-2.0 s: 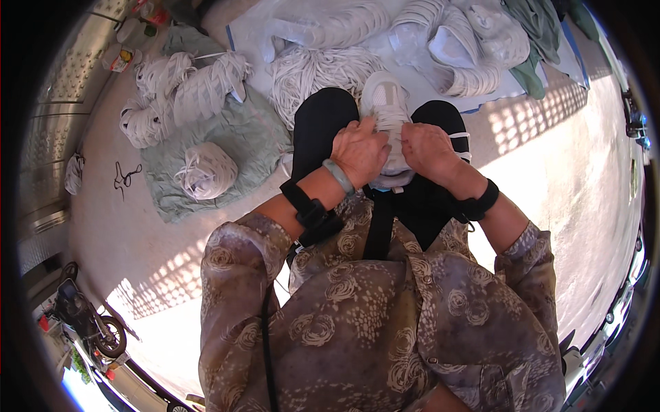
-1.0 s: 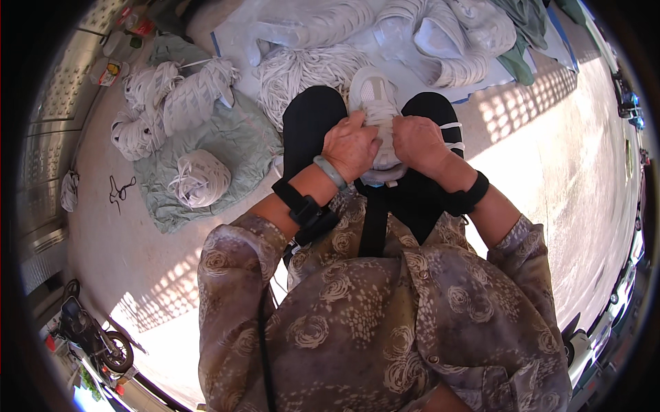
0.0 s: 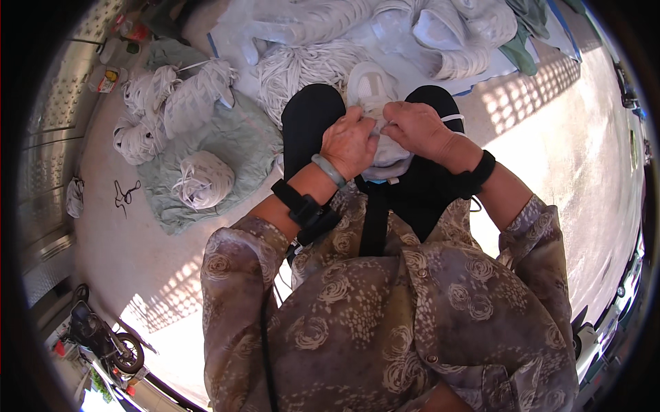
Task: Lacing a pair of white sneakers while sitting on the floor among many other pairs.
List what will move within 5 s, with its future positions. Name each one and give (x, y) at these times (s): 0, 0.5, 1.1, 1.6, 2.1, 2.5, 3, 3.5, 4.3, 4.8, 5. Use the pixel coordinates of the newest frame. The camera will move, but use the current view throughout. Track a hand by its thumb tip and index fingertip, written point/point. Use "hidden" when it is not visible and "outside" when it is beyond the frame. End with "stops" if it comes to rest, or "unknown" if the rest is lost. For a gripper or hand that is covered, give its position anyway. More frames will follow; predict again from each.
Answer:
white shoelace: (376, 114) (374, 115) (373, 113) (379, 117) (387, 125) (391, 124) (376, 125) (380, 127) (366, 125) (379, 115) (380, 114)
left hand: (373, 140)/(371, 129) (371, 141)/(371, 128) (367, 136)/(373, 120) (368, 132)/(365, 125) (246, 167)/(240, 165) (344, 134)/(345, 127) (199, 168)/(198, 169) (193, 178)/(190, 177) (322, 138)/(323, 116) (366, 146)/(367, 121) (370, 143)/(369, 120)
right hand: (394, 126)/(392, 122) (389, 130)/(387, 122) (386, 134)/(379, 119) (406, 127)/(399, 119) (453, 84)/(457, 77) (451, 83)/(454, 81) (401, 133)/(402, 119) (435, 147)/(438, 142) (399, 138)/(396, 133) (408, 125)/(405, 117) (403, 122)/(400, 116)

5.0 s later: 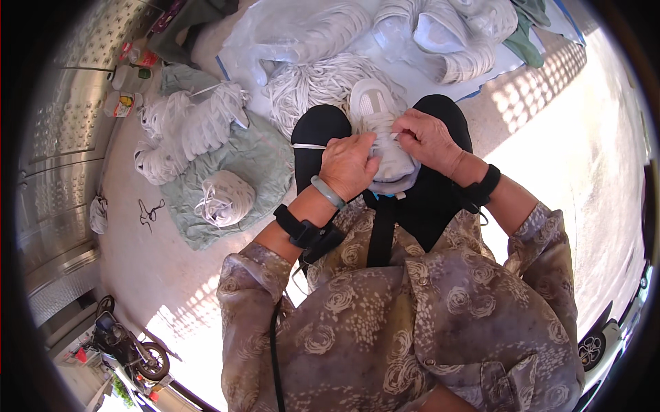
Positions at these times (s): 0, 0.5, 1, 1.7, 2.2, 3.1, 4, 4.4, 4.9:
left hand: (376, 160)/(373, 137) (376, 154)/(376, 144) (376, 152)/(374, 150) (372, 149)/(366, 153) (373, 139)/(365, 143) (343, 146)/(338, 160) (262, 196)/(261, 199) (187, 221)/(188, 222) (321, 187)/(322, 199)
right hand: (406, 136)/(402, 131) (402, 146)/(399, 141) (398, 140)/(401, 139) (390, 134)/(395, 133) (404, 140)/(417, 141) (398, 130)/(403, 133) (482, 151)/(479, 142) (577, 134)/(576, 124) (446, 168)/(445, 178)

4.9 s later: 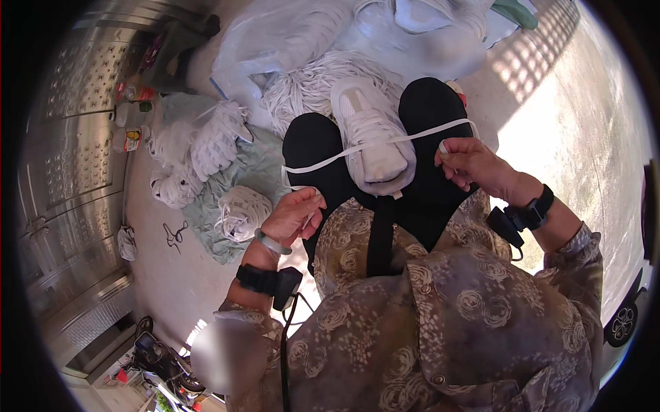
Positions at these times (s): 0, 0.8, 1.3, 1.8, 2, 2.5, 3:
left hand: (318, 196)/(322, 207) (335, 147)/(341, 154) (334, 141)/(341, 143) (339, 142)/(338, 146) (348, 145)/(344, 146) (353, 135)/(347, 133) (362, 134)/(349, 131)
right hand: (444, 156)/(445, 167) (400, 129)/(398, 128) (401, 132)/(410, 133) (401, 145)/(417, 138) (402, 143)/(417, 137) (411, 134)/(423, 134) (412, 133)/(423, 131)

